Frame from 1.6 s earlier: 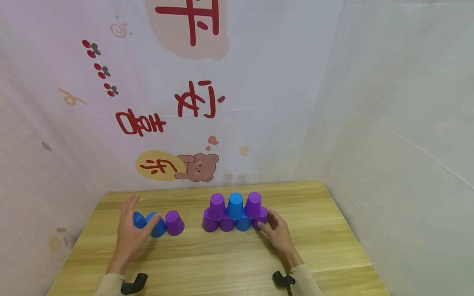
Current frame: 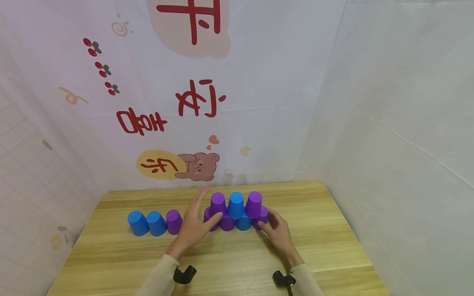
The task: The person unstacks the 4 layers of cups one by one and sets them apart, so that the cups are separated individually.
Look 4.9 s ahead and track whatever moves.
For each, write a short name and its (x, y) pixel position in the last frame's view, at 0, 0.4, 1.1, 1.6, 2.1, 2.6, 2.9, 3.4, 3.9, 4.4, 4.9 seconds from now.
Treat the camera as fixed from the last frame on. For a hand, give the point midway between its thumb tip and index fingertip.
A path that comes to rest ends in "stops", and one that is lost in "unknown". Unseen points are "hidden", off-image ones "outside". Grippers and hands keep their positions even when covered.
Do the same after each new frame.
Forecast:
purple plastic cup: (218, 205) (218, 205) (218, 206) (215, 205) (210, 207) (204, 212) (198, 221) (185, 234) (172, 238) stops
left hand: (214, 202) (220, 200) (219, 203) (217, 203) (210, 206) (205, 211) (199, 219) (185, 231) (171, 235) (167, 236) (167, 236)

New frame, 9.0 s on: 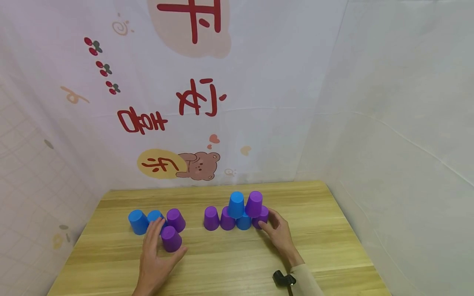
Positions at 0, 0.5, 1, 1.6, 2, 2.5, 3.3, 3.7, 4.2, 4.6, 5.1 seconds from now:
blue plastic cup: (236, 205) (236, 205) (236, 205) (236, 205) (236, 205) (237, 203) (235, 201) (230, 201) (216, 200) (204, 203) (187, 206)
left hand: (173, 236) (189, 224) (214, 214) (232, 205) (236, 201) (238, 201) (236, 199) (229, 198) (214, 198) (201, 201) (183, 205)

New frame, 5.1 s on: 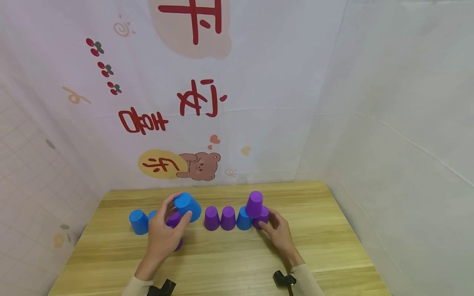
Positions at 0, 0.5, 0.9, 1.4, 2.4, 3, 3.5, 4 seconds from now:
blue plastic cup: (187, 206) (171, 209) (158, 213) (147, 219) (146, 230) (151, 235) stops
left hand: (183, 205) (166, 208) (152, 212) (142, 218) (140, 229) (146, 235) (149, 236) (150, 236)

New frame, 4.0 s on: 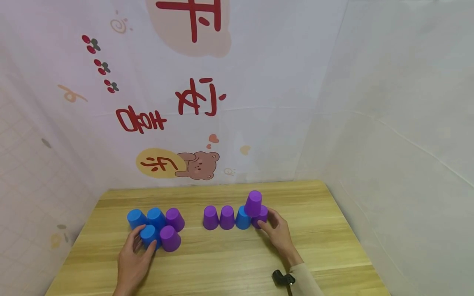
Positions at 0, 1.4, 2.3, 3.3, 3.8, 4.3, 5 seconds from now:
left hand: (148, 236) (147, 230) (179, 217) (229, 200) (246, 200) (253, 204) (258, 197)

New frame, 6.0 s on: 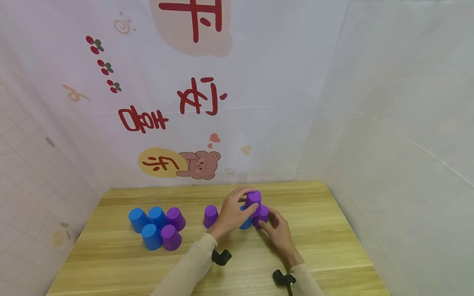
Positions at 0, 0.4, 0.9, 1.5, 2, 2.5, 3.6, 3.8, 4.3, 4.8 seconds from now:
purple plastic cup: (253, 201) (250, 201) (244, 203) (229, 207) (211, 214) (191, 215) (144, 218) (139, 220) (124, 223) (122, 227)
left hand: (257, 199) (254, 198) (247, 200) (230, 204) (210, 212) (188, 215) (137, 215) (130, 217) (115, 221) (113, 224)

